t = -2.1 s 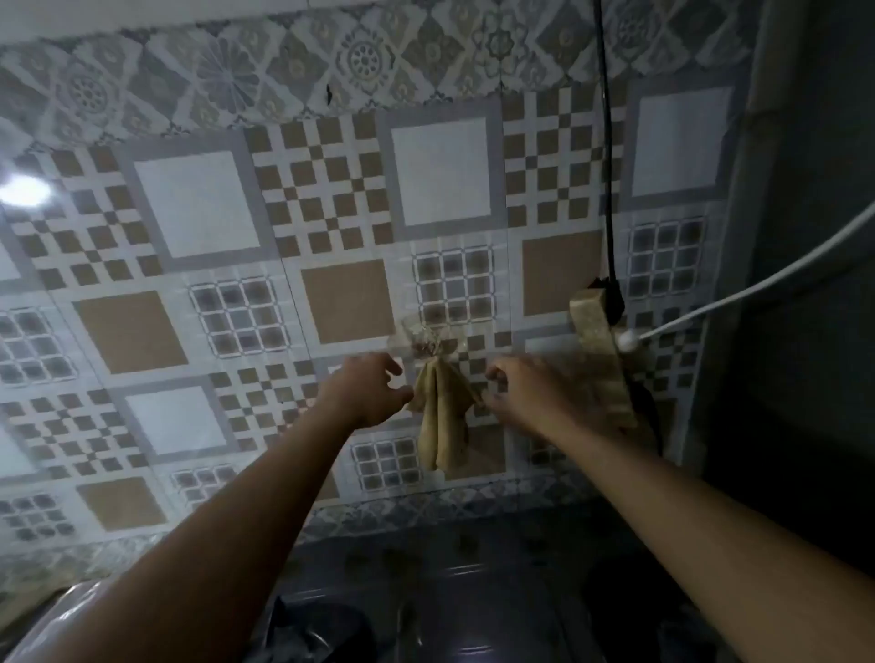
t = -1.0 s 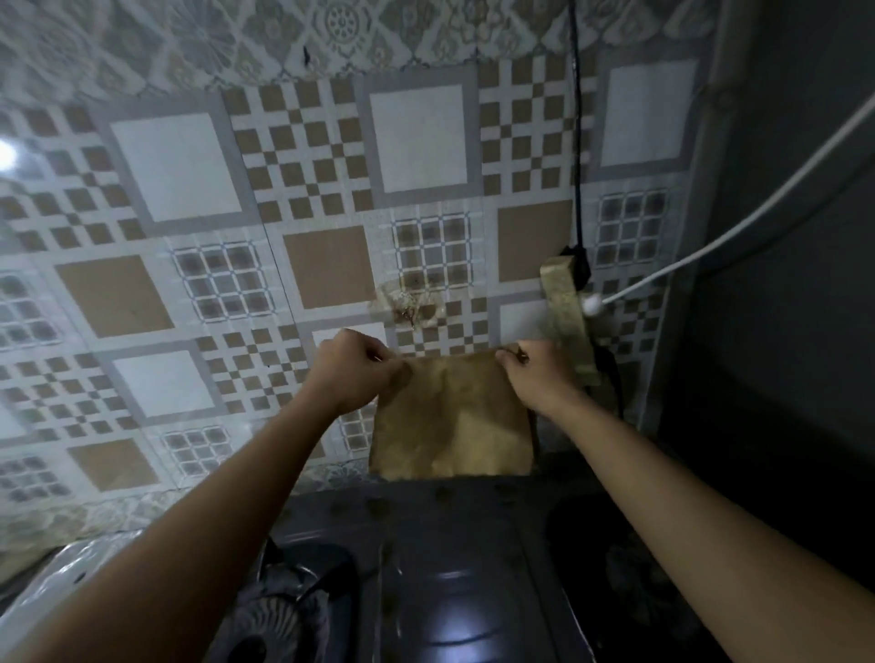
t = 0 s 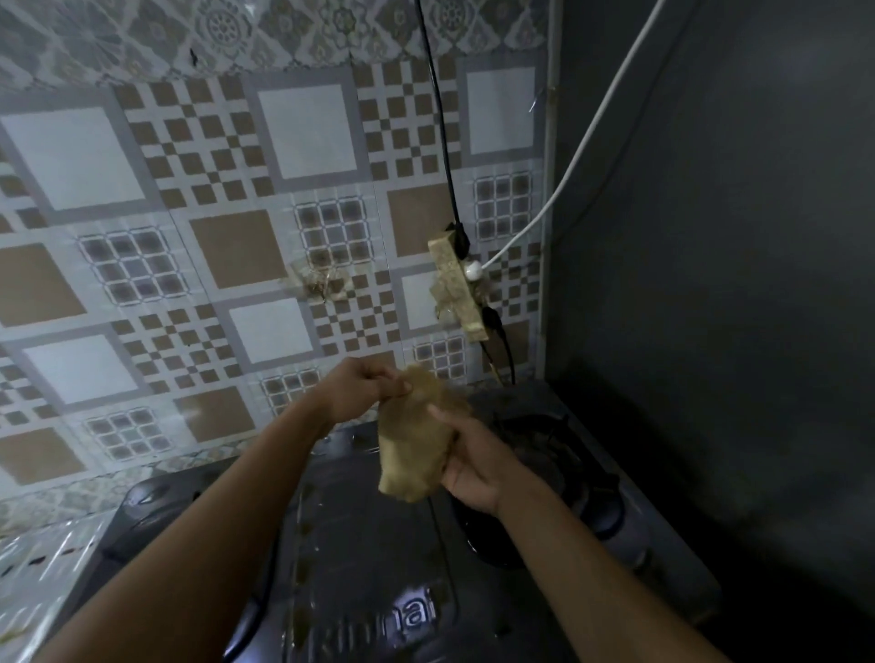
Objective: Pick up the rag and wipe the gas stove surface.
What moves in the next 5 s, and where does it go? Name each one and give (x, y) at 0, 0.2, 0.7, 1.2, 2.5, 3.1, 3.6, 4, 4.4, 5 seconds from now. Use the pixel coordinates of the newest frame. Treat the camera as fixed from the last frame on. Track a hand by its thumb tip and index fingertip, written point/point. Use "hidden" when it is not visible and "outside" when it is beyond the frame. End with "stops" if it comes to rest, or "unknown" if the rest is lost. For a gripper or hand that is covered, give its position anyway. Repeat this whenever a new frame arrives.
tan cleaning rag: (416, 437) (437, 437) (493, 398) (492, 401) (465, 410) (405, 430) (389, 448) (397, 432) (378, 447) (380, 464)
left hand: (409, 384)/(406, 390) (392, 401)/(390, 413) (362, 428)/(353, 417) (357, 474)/(323, 436) (356, 474)/(318, 436) (354, 478)/(314, 433) stops
right hand: (427, 412)/(411, 412) (445, 414)/(440, 412) (502, 412)/(489, 406) (482, 406)/(515, 387) (472, 425)/(479, 386) (395, 441)/(398, 407) (402, 452)/(364, 431) (358, 446)/(380, 414) (360, 452)/(353, 423) (370, 481)/(348, 447)

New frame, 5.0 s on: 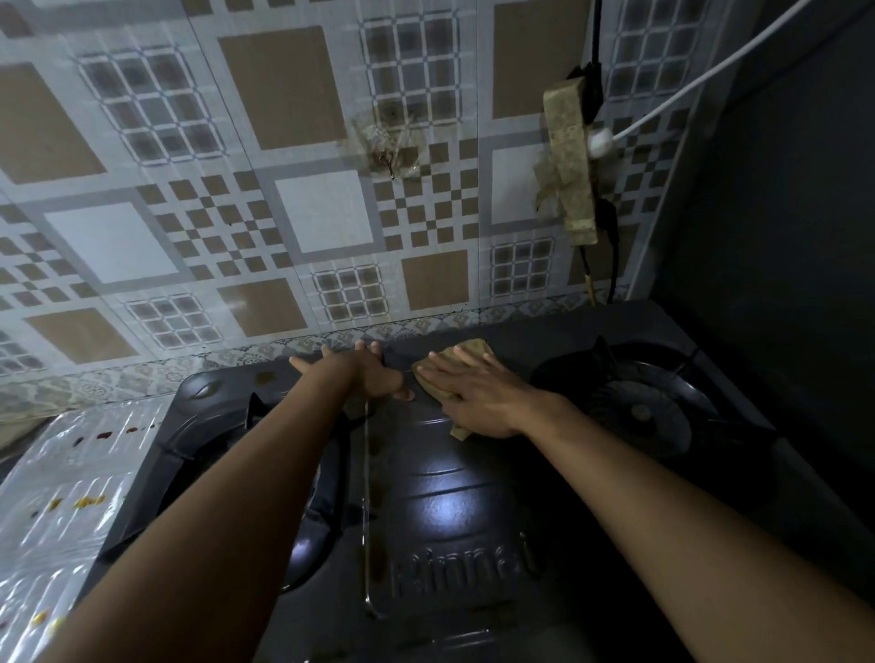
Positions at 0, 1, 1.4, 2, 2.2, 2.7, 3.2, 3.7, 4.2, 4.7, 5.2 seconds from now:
tan cleaning rag: (455, 383) (559, 552) (680, 605) (839, 569) (828, 554) (792, 602) (598, 631) (465, 661) outside outside outside
left hand: (418, 396)/(375, 341) (478, 495)/(474, 443) (485, 509)/(472, 447) (490, 521)/(475, 448) (490, 518)/(475, 449) (493, 519)/(475, 451) (238, 616)/(284, 546) outside outside outside/(17, 646) (61, 649)/(97, 587)
right hand: (446, 402)/(419, 361) (534, 615)/(512, 516) (665, 661)/(626, 552) (847, 607)/(772, 506) (814, 570)/(773, 505) (739, 628)/(721, 538) (526, 655)/(543, 564) outside/(423, 588) outside outside outside/(341, 588)

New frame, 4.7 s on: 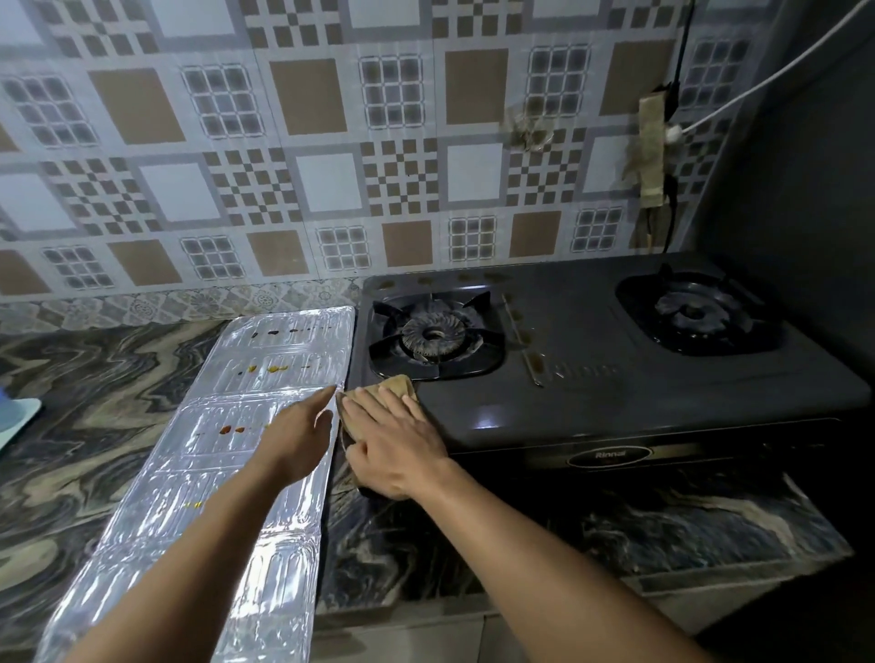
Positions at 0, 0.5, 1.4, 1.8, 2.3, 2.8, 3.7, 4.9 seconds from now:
tan cleaning rag: (380, 406) (548, 393) (526, 307) (520, 280) (513, 276) (456, 273) (395, 277) (388, 279)
left hand: (326, 412)/(334, 383) (358, 388)/(362, 369) (359, 333)/(359, 311) (365, 315)/(364, 296) stops
right hand: (357, 439)/(350, 391) (520, 406)/(524, 366) (505, 310)/(504, 287) (503, 284)/(503, 263) (494, 274)/(496, 257) (439, 272)/(439, 260) (406, 287)/(389, 270) (388, 300)/(379, 272)

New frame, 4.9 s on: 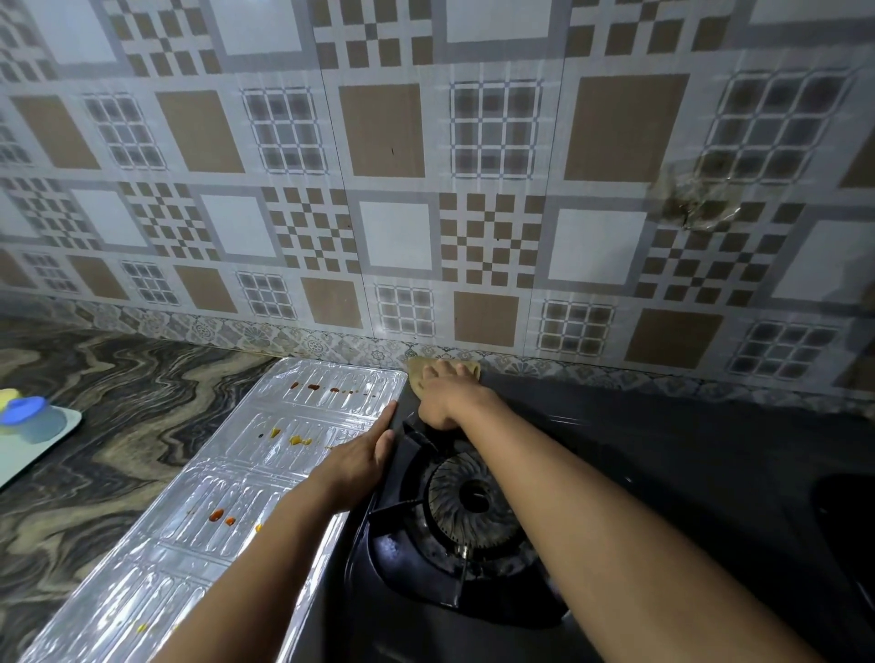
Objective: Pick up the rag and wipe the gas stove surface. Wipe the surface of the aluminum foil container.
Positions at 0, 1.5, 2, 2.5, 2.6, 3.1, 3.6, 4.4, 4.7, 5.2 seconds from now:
tan cleaning rag: (440, 375) (452, 371) (303, 382) (296, 360) (300, 362) (295, 339) (280, 370) (290, 379) (285, 380) (327, 381)
left hand: (394, 430)/(395, 397) (370, 438)/(362, 403) (244, 429)/(237, 401) (245, 397)/(247, 379) (249, 399)/(253, 381) (251, 408)/(262, 396) (235, 418)/(249, 411) (237, 427)/(244, 399) stops
right hand: (433, 408)/(432, 361) (495, 323)/(439, 337) (321, 347)/(302, 357) (317, 335)/(286, 349) (316, 336)/(287, 354) (283, 331)/(281, 352) (246, 381)/(265, 361) (267, 388)/(276, 364) (264, 388)/(271, 364) (304, 391)/(311, 368)

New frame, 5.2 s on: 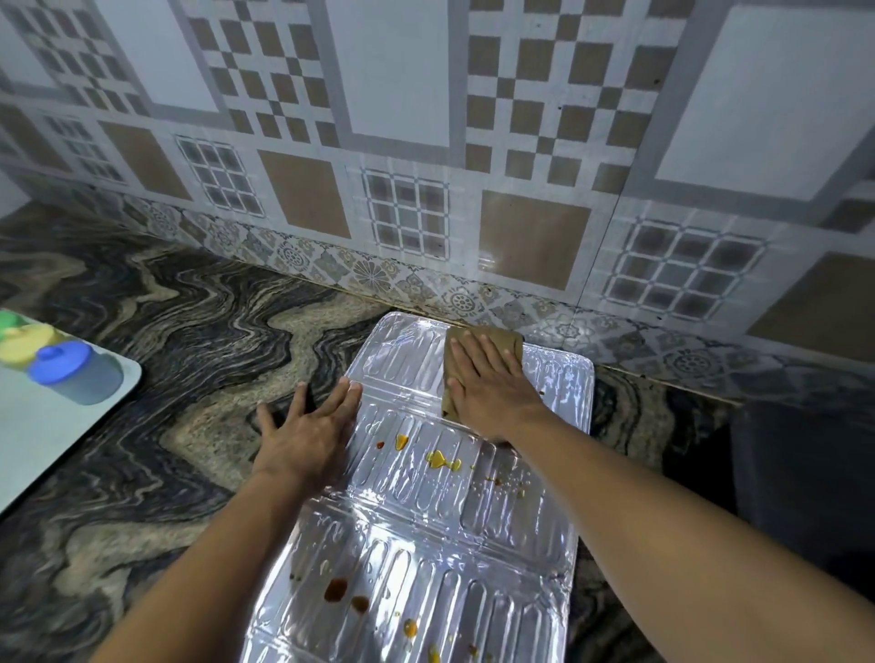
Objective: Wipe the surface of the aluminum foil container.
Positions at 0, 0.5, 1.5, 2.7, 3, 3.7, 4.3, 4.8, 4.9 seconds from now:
tan cleaning rag: (483, 361) (551, 379) (501, 369) (357, 438) (368, 437) (483, 455) (554, 450) (586, 378) (580, 391)
left hand: (354, 417)/(359, 379) (351, 424)/(358, 379) (320, 446)/(326, 412) (298, 490)/(311, 438) (300, 487)/(309, 436) (308, 491)/(312, 438) (315, 489)/(314, 440) (332, 493)/(313, 436) (333, 493)/(314, 437)
right hand: (452, 375)/(457, 337) (517, 390)/(524, 351) (500, 337)/(493, 344) (316, 450)/(329, 396) (335, 451)/(342, 399) (450, 460)/(458, 410) (534, 481)/(538, 409) (592, 411)/(581, 387) (589, 425)/(573, 391)

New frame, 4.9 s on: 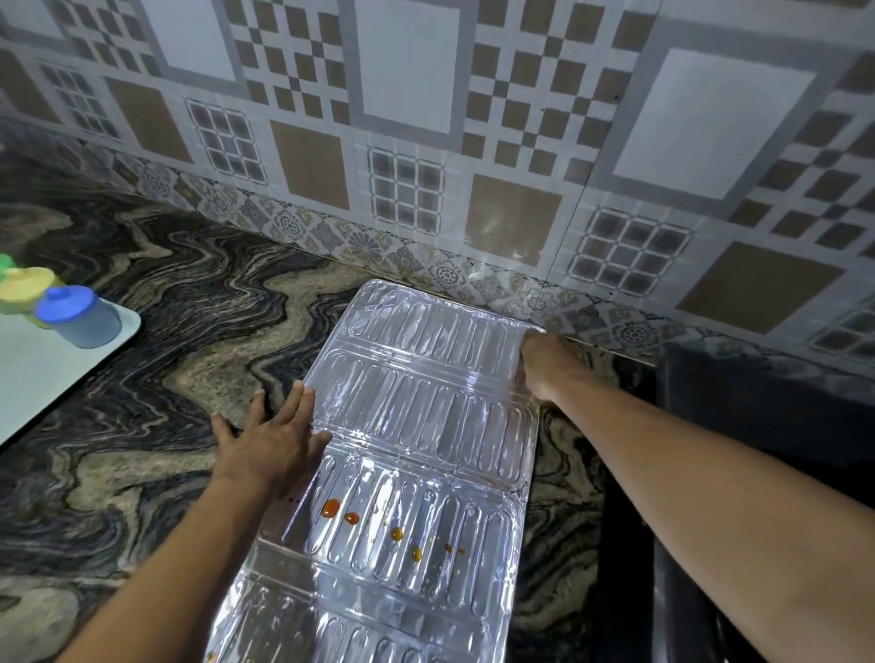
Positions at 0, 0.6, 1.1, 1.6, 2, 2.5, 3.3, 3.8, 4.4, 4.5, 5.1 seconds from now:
tan cleaning rag: (544, 353) (515, 405) (436, 441) (382, 466) (322, 487) (293, 503) (313, 486) (372, 507) (471, 520) (481, 516) (394, 488)
left hand: (330, 428)/(312, 382) (333, 427)/(314, 386) (326, 422)/(316, 386) (252, 508)/(260, 486) (235, 586)/(253, 517) (248, 559)/(255, 492) (246, 552)/(256, 490) (246, 555)/(254, 495) stops
right hand: (551, 380)/(538, 353) (511, 422)/(500, 388) (432, 407)/(426, 415) (399, 446)/(367, 442) (340, 451)/(339, 465) (315, 474)/(312, 433) (279, 505)/(299, 444) (345, 522)/(358, 462) (452, 567)/(462, 481) (462, 570)/(472, 481) (401, 484)/(399, 417)

